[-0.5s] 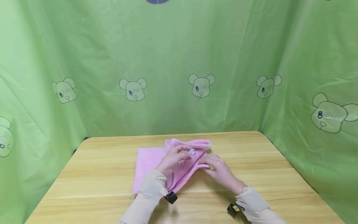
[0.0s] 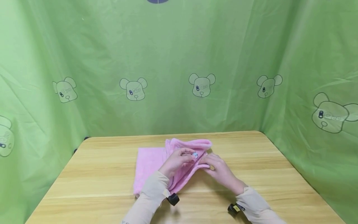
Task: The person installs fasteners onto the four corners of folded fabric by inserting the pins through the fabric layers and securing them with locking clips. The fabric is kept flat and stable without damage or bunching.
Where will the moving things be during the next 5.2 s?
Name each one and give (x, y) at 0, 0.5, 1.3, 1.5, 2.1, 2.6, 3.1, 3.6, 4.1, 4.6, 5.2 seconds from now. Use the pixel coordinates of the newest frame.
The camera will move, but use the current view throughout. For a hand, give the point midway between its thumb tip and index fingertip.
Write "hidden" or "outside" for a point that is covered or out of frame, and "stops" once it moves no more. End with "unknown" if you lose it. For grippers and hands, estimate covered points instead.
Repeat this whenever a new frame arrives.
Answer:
light blue fastener cap: (195, 156) (196, 157) (196, 158) (197, 160) (197, 159) (198, 160) (198, 161) (202, 172) (207, 182) stops
left hand: (204, 154) (205, 156) (205, 157) (206, 158) (203, 155) (168, 142) (148, 147) (149, 154) stops
right hand: (207, 165) (208, 165) (208, 164) (207, 164) (206, 165) (207, 165) (209, 165) (213, 175) (218, 184) (193, 141) (179, 139)

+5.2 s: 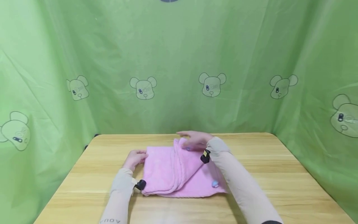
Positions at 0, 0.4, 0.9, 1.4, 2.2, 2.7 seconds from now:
right hand: (187, 139) (185, 145) (186, 147) (187, 149) (197, 144) (218, 159)

